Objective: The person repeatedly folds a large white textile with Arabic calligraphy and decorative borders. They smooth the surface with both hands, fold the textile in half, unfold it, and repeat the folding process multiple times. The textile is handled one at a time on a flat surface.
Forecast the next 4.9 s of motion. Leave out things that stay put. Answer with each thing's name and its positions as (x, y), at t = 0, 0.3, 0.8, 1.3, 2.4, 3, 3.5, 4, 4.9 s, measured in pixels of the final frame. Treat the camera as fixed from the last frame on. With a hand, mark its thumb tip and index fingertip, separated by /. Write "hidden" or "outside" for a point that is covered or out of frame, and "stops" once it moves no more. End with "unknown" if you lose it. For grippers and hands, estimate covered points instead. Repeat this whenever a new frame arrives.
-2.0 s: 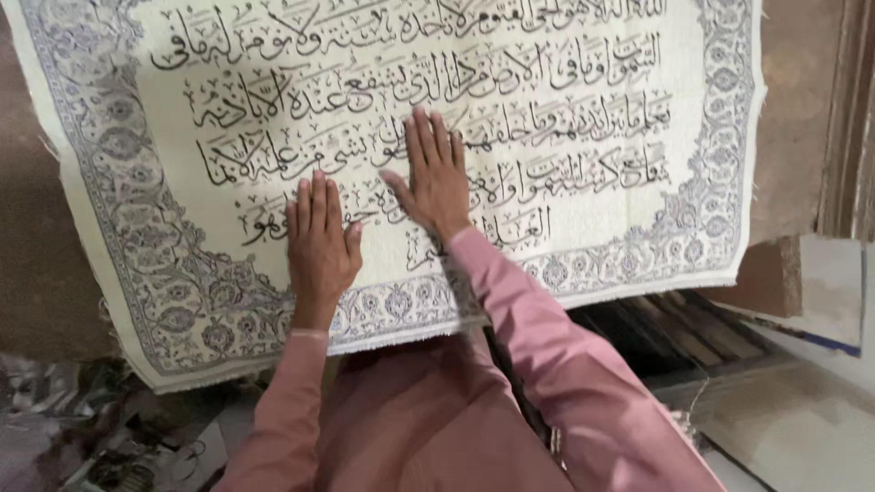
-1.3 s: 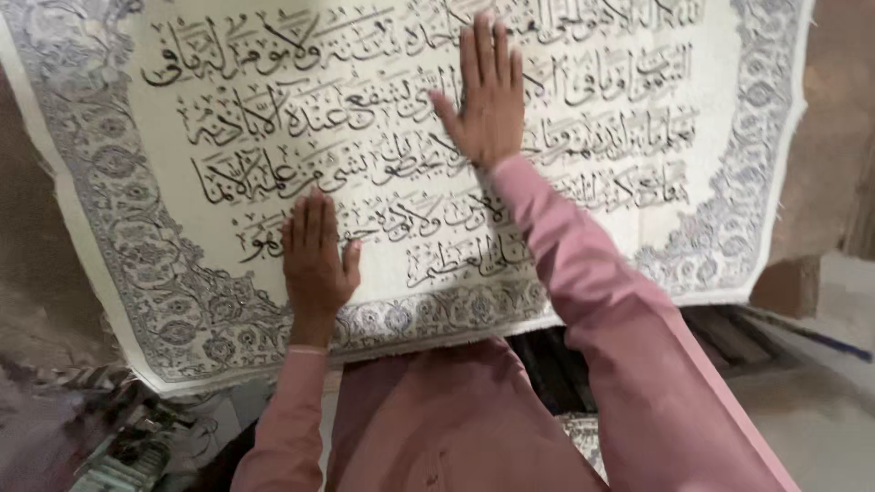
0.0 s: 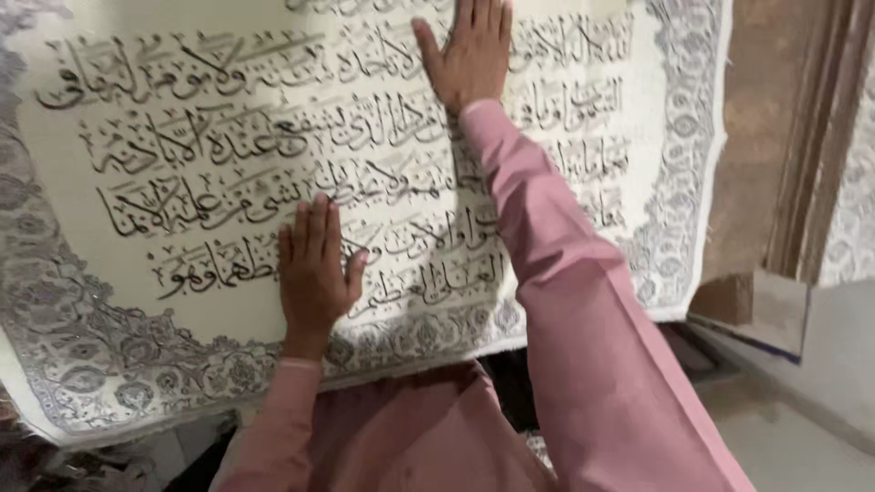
left hand: (362, 249)/(329, 205) (362, 235)/(327, 188) (356, 251)/(322, 206) (346, 258)/(314, 215) (434, 241)/(409, 197) (433, 214)/(411, 165) (424, 240)/(399, 197) (423, 231)/(398, 190) (417, 242)/(387, 209)

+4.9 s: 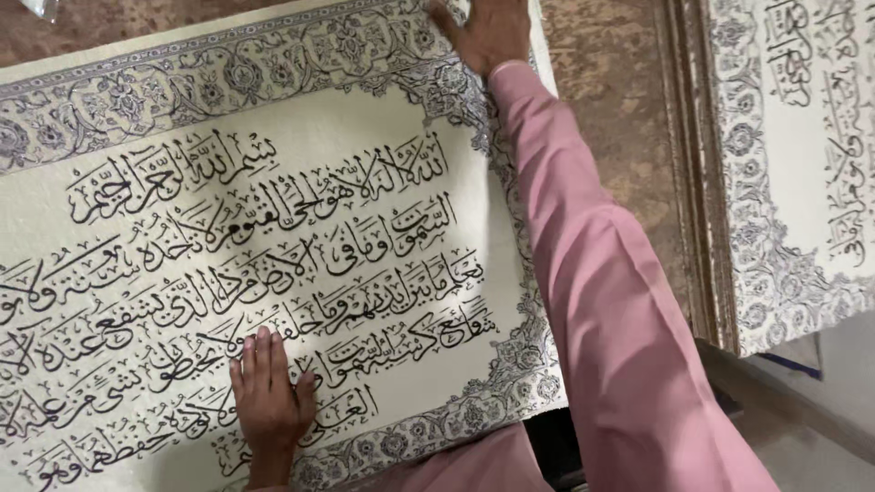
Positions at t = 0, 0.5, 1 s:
left hand: (306, 367)/(274, 336) (308, 346)/(275, 310) (345, 395)/(321, 370)

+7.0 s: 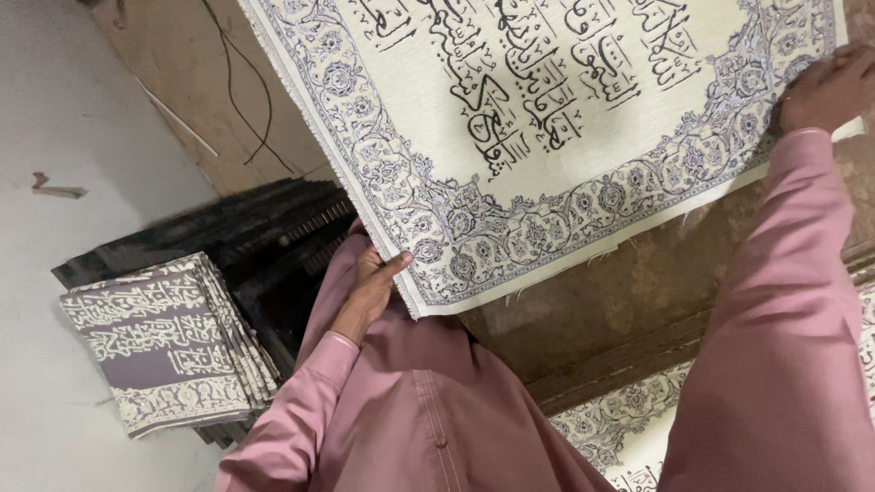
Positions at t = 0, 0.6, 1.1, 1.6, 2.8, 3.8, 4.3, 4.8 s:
large white calligraphy textile with ornate border: (547, 89) (534, 61) (540, 74) (536, 86) (542, 86) (540, 99) stops
left hand: (409, 256)/(408, 240) (397, 244)/(391, 227) (373, 182)/(376, 155) (405, 183)/(395, 138) (415, 255)/(412, 236) stops
right hand: (841, 54)/(854, 25) (568, 142)/(621, 96) (376, 278)/(379, 231) (490, 201)/(514, 148) (496, 189)/(529, 138) (412, 251)/(458, 190) (425, 238)/(469, 193) (442, 227)/(457, 202)

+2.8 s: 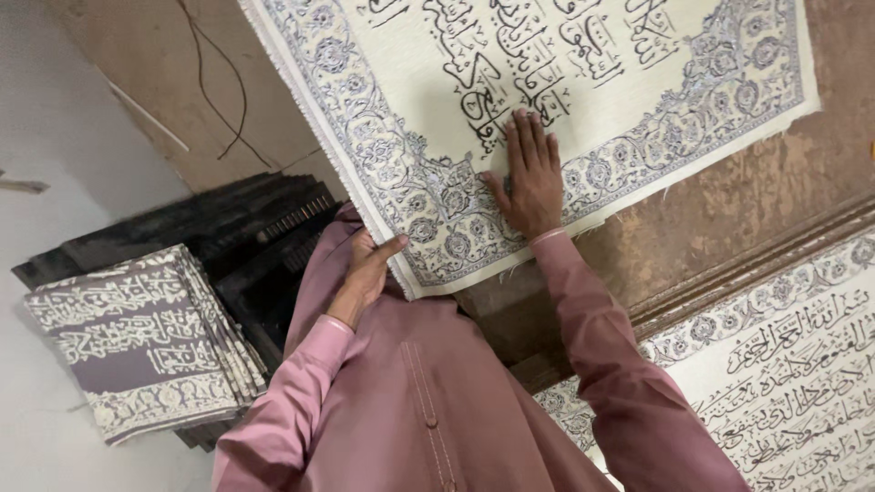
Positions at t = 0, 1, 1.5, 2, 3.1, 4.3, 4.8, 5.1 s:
large white calligraphy textile with ornate border: (526, 68) (525, 81) stops
right hand: (484, 170)/(515, 119) (404, 233)/(448, 172) (416, 220)/(459, 174) (433, 209)/(446, 185) (440, 203)/(454, 181) (420, 254)/(443, 201) (463, 192)/(513, 159) (473, 184)/(505, 161)

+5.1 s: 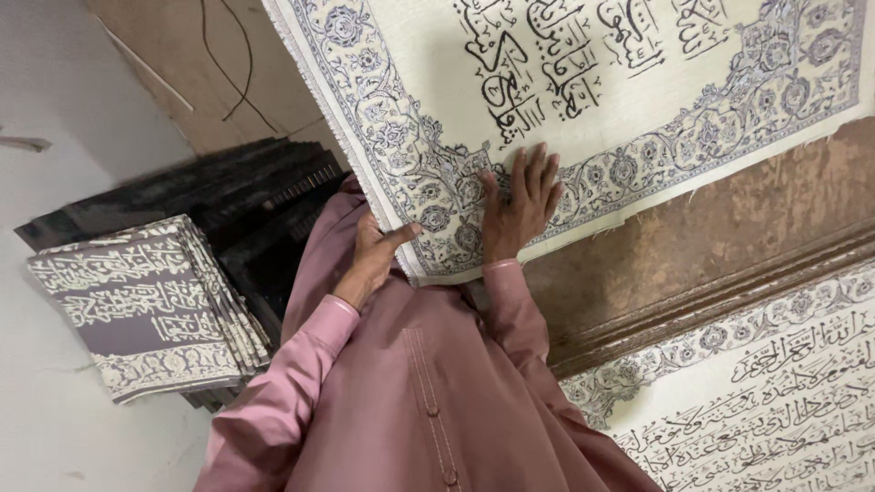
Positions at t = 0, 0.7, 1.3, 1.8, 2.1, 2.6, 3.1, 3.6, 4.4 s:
large white calligraphy textile with ornate border: (554, 66) (557, 63) (555, 62) (552, 67) (552, 74) (540, 73) outside outside outside
left hand: (419, 229)/(413, 208) (419, 227)/(414, 207) (420, 227)/(414, 206) (417, 230)/(410, 205) (414, 231)/(407, 206) (422, 175)/(411, 143) (495, 172)/(529, 92) (496, 196)/(539, 107) (474, 187)/(526, 127)
right hand: (488, 169)/(524, 146) (477, 155)/(508, 136) (446, 216)/(469, 170) (504, 166)/(582, 131) (514, 160)/(564, 134) (524, 153)/(559, 135) (496, 169)/(558, 156) (509, 178)/(558, 166) (487, 192)/(553, 177)

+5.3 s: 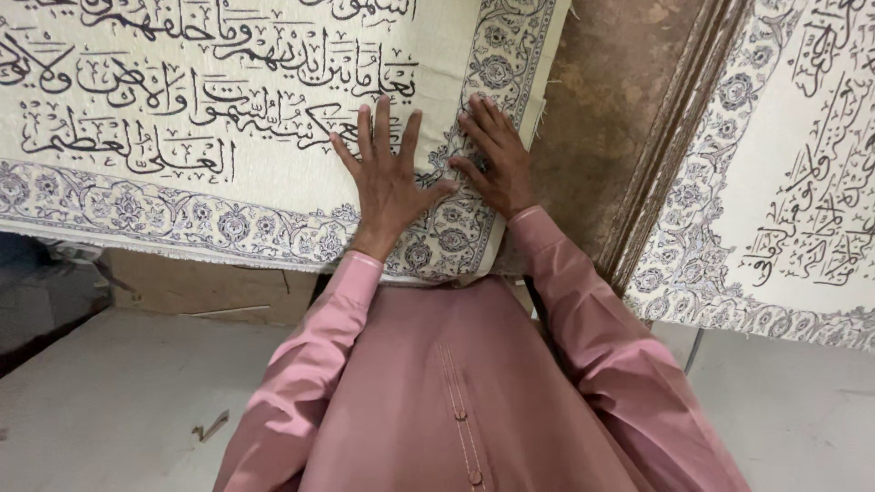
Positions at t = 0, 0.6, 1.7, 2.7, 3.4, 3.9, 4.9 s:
large white calligraphy textile with ornate border: (226, 71) (227, 59) (232, 39) (232, 29) (235, 32) (227, 19) (226, 12)
left hand: (462, 190)/(415, 116) (450, 170)/(439, 80) (426, 154)/(421, 68) (443, 122)/(423, 13) (428, 81)/(397, 8) (498, 79)/(469, 4) (443, 50)/outside
right hand: (450, 160)/(464, 113) (399, 236)/(402, 194) (391, 243)/(401, 186) (388, 218)/(409, 167) (389, 216)/(405, 162) (383, 201)/(412, 140) (385, 171)/(412, 110)

